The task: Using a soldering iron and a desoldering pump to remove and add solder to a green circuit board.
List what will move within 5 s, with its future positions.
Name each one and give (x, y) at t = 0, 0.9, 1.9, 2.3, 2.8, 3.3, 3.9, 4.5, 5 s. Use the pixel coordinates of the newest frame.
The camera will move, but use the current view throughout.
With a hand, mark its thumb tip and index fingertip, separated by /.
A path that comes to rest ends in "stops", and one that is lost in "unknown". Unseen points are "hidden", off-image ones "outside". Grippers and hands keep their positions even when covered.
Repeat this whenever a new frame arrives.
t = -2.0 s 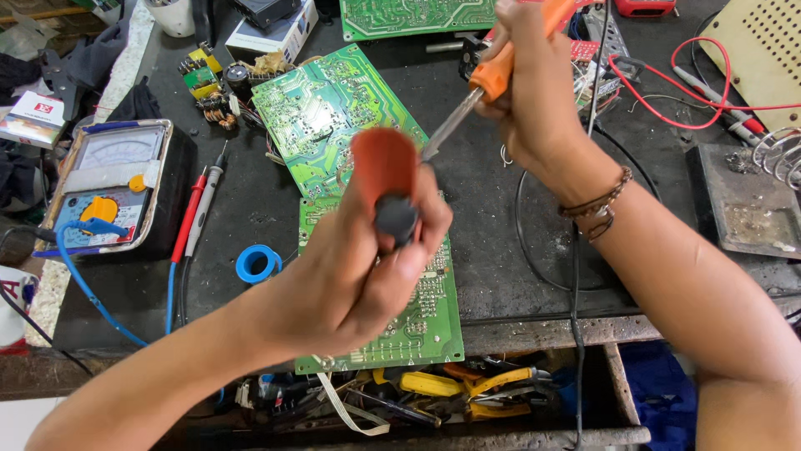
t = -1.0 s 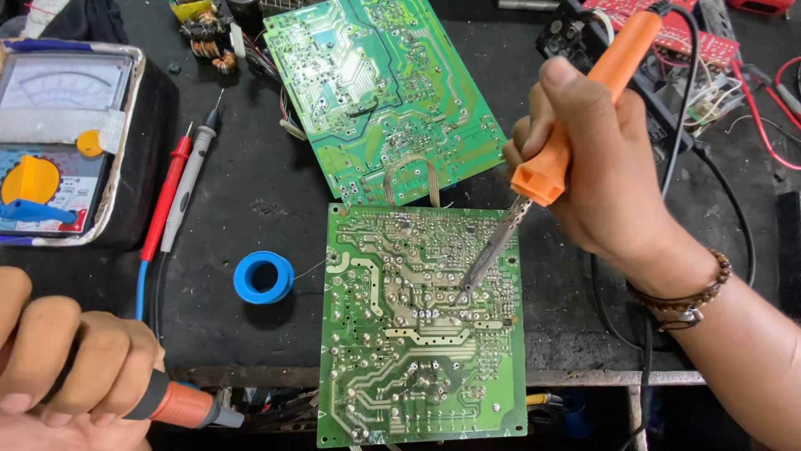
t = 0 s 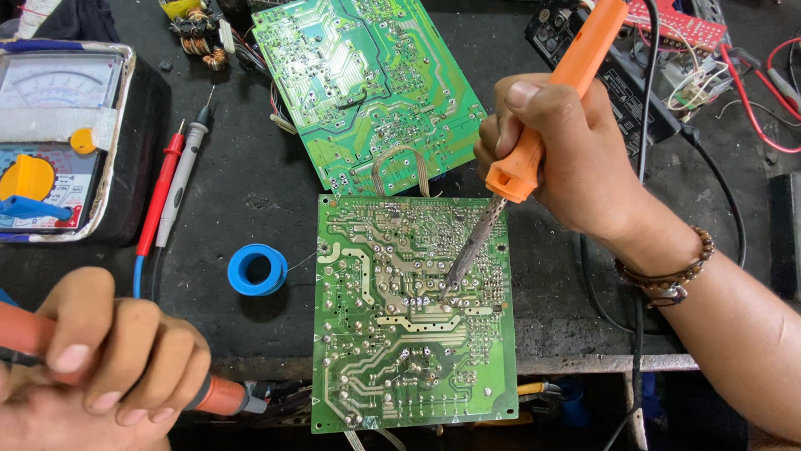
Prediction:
orange soldering iron: (517, 172) (517, 170) (527, 174) (522, 172) (519, 174) (520, 173) (647, 50) (521, 160) (517, 168)
red and black desoldering pump: (106, 360) (237, 373) outside outside outside outside hidden (79, 387) (84, 371)
left hand: (31, 384)/(71, 375) (329, 417)/(256, 410) outside outside outside outside unknown
right hand: (517, 100)/(521, 159) (513, 101)/(527, 159) (529, 98)/(537, 166) (524, 97)/(533, 145) (525, 96)/(518, 160) (526, 95)/(525, 156) outside/(669, 41) (519, 81)/(522, 150) (517, 92)/(522, 158)

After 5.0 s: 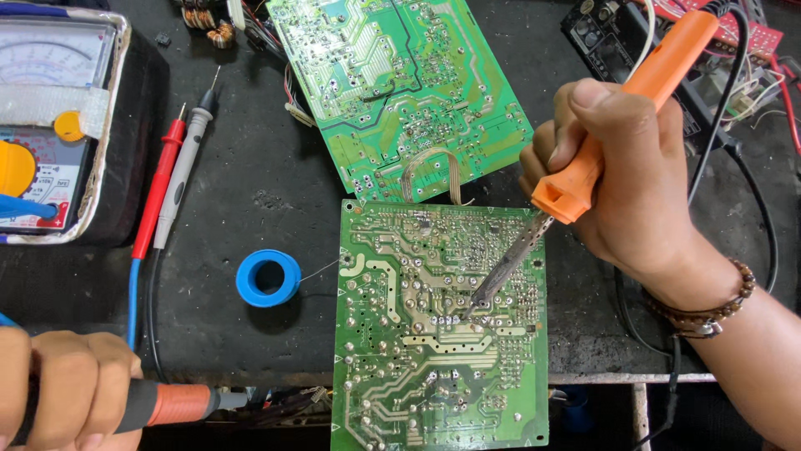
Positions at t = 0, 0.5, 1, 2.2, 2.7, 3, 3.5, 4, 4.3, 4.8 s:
orange soldering iron: (571, 188) (578, 195) (579, 195) (581, 189) (578, 200) (575, 201) (571, 194) (578, 191) (579, 191) (586, 200)
red and black desoldering pump: (69, 401) (67, 396) (238, 340) (361, 401) (363, 398) (368, 396) (358, 423) (371, 408) (305, 401) outside
blue solder wire spool: (268, 278) (268, 278) (278, 277) (384, 351) (388, 351) (398, 353) (397, 377) (415, 369) (361, 357) (363, 446)
left hand: outside outside (268, 322)/(258, 301) (396, 384)/(378, 388) (383, 383)/(379, 384) (387, 377)/(375, 392) (392, 392)/(374, 406) (409, 386)/(391, 394) (358, 362)/(339, 378) (373, 420)/outside
right hand: (581, 103)/(575, 176) (588, 121)/(588, 176) (594, 115)/(591, 183) (618, 86)/(567, 171) (613, 92)/(564, 177) (609, 97)/(558, 177) (598, 94)/(556, 174) (600, 82)/(599, 171) (603, 82)/(602, 173) (621, 90)/(563, 185)

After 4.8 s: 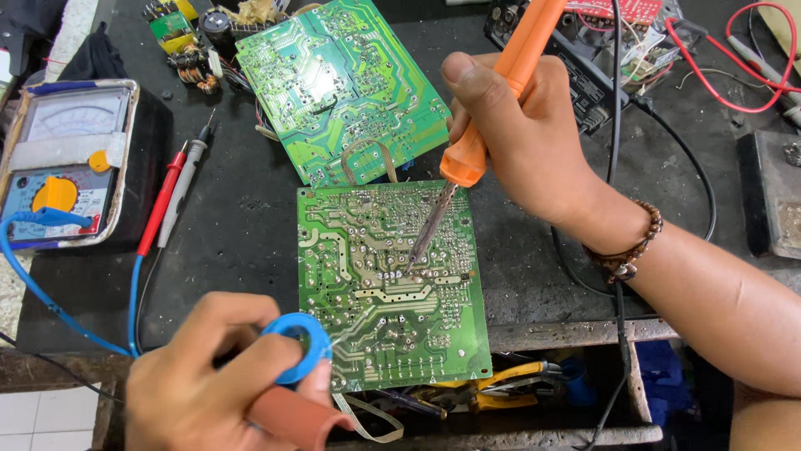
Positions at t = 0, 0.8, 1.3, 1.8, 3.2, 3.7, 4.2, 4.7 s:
orange soldering iron: (467, 158) (467, 161) (470, 165) (477, 167) stops
red and black desoldering pump: (278, 413) (339, 349) (340, 342) (346, 341) (123, 420) outside outside (313, 440)
blue solder wire spool: (294, 347) (342, 306) (342, 303) (346, 301) (216, 252) stops
left hand: (320, 348)/(287, 382) (385, 333)/(342, 339) (360, 330)/(349, 336) (360, 325)/(350, 334) (138, 432)/outside outside outside (338, 421)/outside
right hand: (457, 70)/(455, 151) (456, 75)/(462, 148) (463, 82)/(461, 144) (470, 84)/(476, 145) (478, 85)/(496, 152) (480, 95)/(503, 154) (482, 92)/(498, 152) (483, 95)/(485, 157)

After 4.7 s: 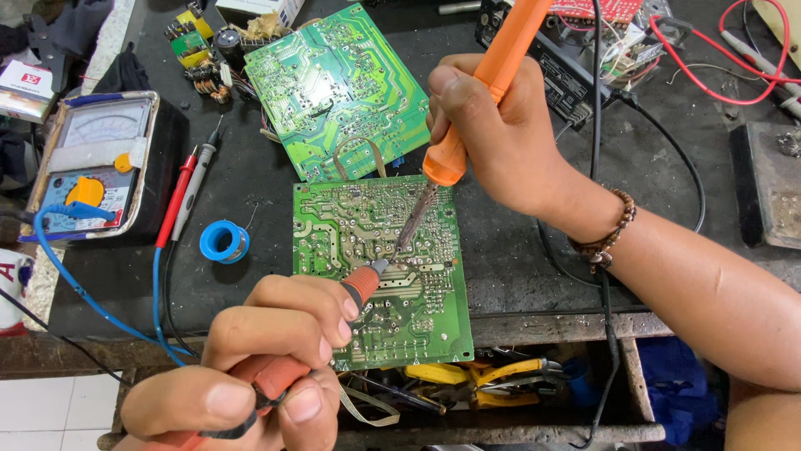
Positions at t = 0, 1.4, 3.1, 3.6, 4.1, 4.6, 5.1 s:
orange soldering iron: (447, 159) (514, 53) outside outside outside outside outside
red and black desoldering pump: (273, 376) (384, 139) (23, 344) (145, 337) (130, 291) (253, 379) outside
green and brown circuit board with ribbon cable: (380, 271) (380, 271) (380, 271) (380, 271) (380, 271) (380, 271) (292, 302)
left hand: (302, 369)/(233, 397) (399, 185)/(428, 117) outside (64, 298)/(74, 318) (126, 280)/(164, 257) (340, 378)/(335, 338) (111, 400)/(145, 412)
right hand: (446, 87)/(455, 145) outside/(528, 41) outside outside outside outside (746, 412)/(735, 357)

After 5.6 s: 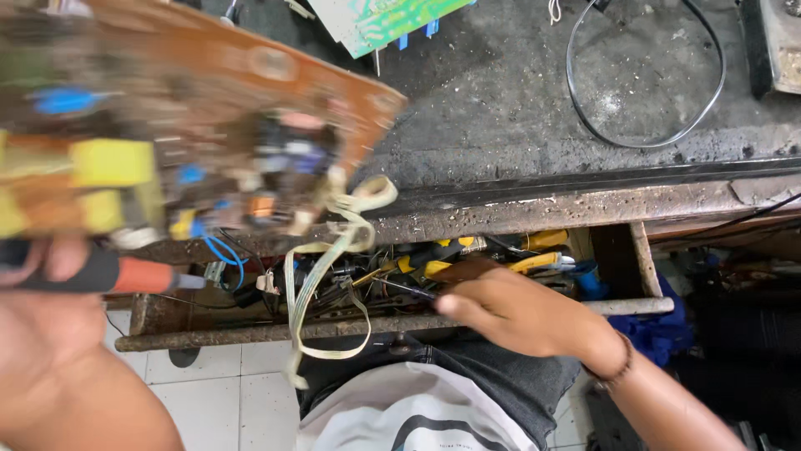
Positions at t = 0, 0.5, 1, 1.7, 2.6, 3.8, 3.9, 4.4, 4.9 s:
red and black desoldering pump: (56, 269) (244, 216) (271, 108) (285, 131) (287, 135) (283, 118) (280, 117) (253, 136) (336, 129)
green and brown circuit board with ribbon cable: (188, 125) (365, 146) (385, 128) (398, 156) (395, 152) (392, 152) (390, 146) (388, 148) (404, 169)
clear purple tester screwdriver: (413, 291) (443, 273) (522, 221) (467, 192) (447, 173) (444, 136) (442, 128) (459, 139) (449, 145)
left hand: (5, 176)/(91, 147) (280, 136)/(265, 161) (347, 153)/(299, 109) (351, 178)/(329, 117) (357, 174)/(319, 94) (356, 158)/(297, 172) (351, 156)/(306, 167) (338, 180)/(270, 160) (389, 217)/(405, 115)
right hand: (443, 311)/(466, 326) (456, 300)/(435, 304) (540, 257)/(533, 212) (475, 220)/(472, 197) (446, 192)/(457, 167) (517, 158)/(427, 127) (511, 143)/(441, 131) (515, 160)/(434, 129) (463, 192)/(456, 170)

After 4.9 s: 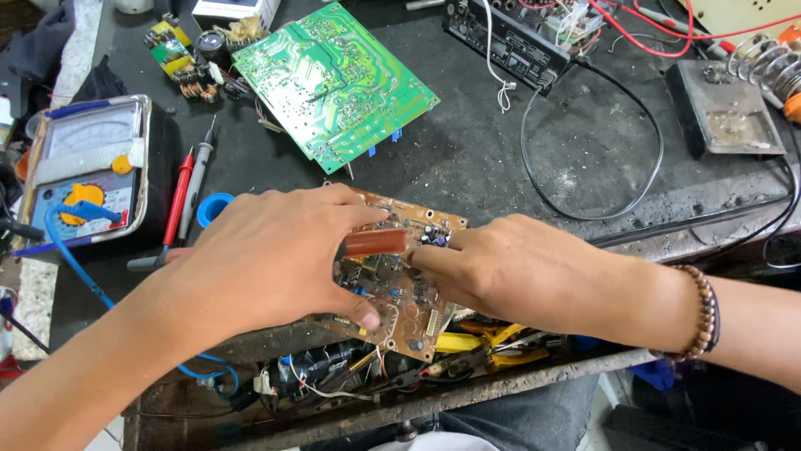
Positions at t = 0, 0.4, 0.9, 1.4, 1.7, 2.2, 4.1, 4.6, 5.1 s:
red and black desoldering pump: (319, 248) (352, 231) (345, 229) (347, 234) (348, 242) (320, 295) hidden hidden hidden
green and brown circuit board with ribbon cable: (388, 273) (381, 272) (383, 263) (386, 271) (385, 266) (375, 254) (375, 370) (368, 416) (359, 399)
clear purple tester screwdriver: (426, 245) (419, 249) (411, 254) (454, 264) (487, 272) (460, 202) (635, 347) (653, 390) (623, 370)
left hand: (379, 329)/(383, 222) (376, 327)/(373, 246) (384, 321)/(387, 218) (385, 302)/(389, 228) (386, 280)/(394, 232) (358, 297)/(368, 240) unknown
right hand: (446, 289)/(437, 271) (459, 267)/(457, 280) (445, 283)/(425, 260) (472, 248)/(439, 258) (498, 294)/(485, 262) (436, 234)/(462, 265) (514, 392)/(565, 406) (527, 402)/(558, 436) (513, 388)/(547, 434)

